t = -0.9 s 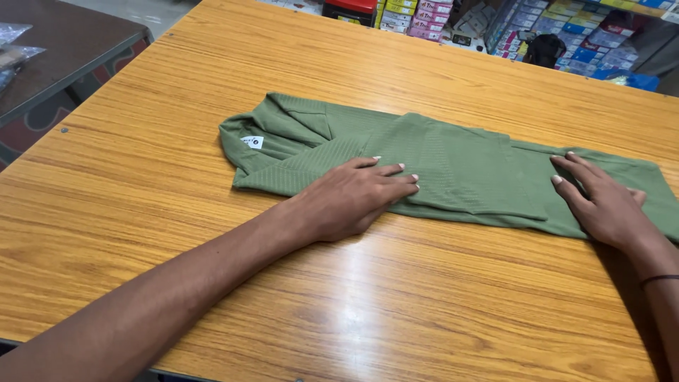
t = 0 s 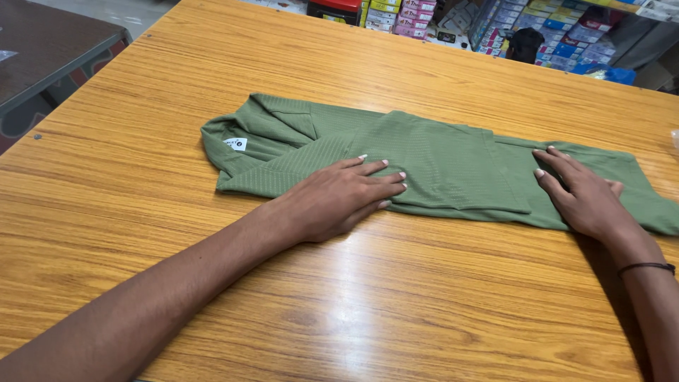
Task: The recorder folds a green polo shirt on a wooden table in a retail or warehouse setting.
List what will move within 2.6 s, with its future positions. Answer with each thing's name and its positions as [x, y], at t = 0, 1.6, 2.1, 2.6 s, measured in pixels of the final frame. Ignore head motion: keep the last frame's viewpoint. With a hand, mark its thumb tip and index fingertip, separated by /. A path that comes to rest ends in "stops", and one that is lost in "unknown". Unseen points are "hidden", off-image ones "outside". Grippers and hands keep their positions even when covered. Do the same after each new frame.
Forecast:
right hand: [540, 175]/[540, 153] [637, 183]/[669, 192] [627, 108]/[651, 83] [527, 132]/[544, 124]

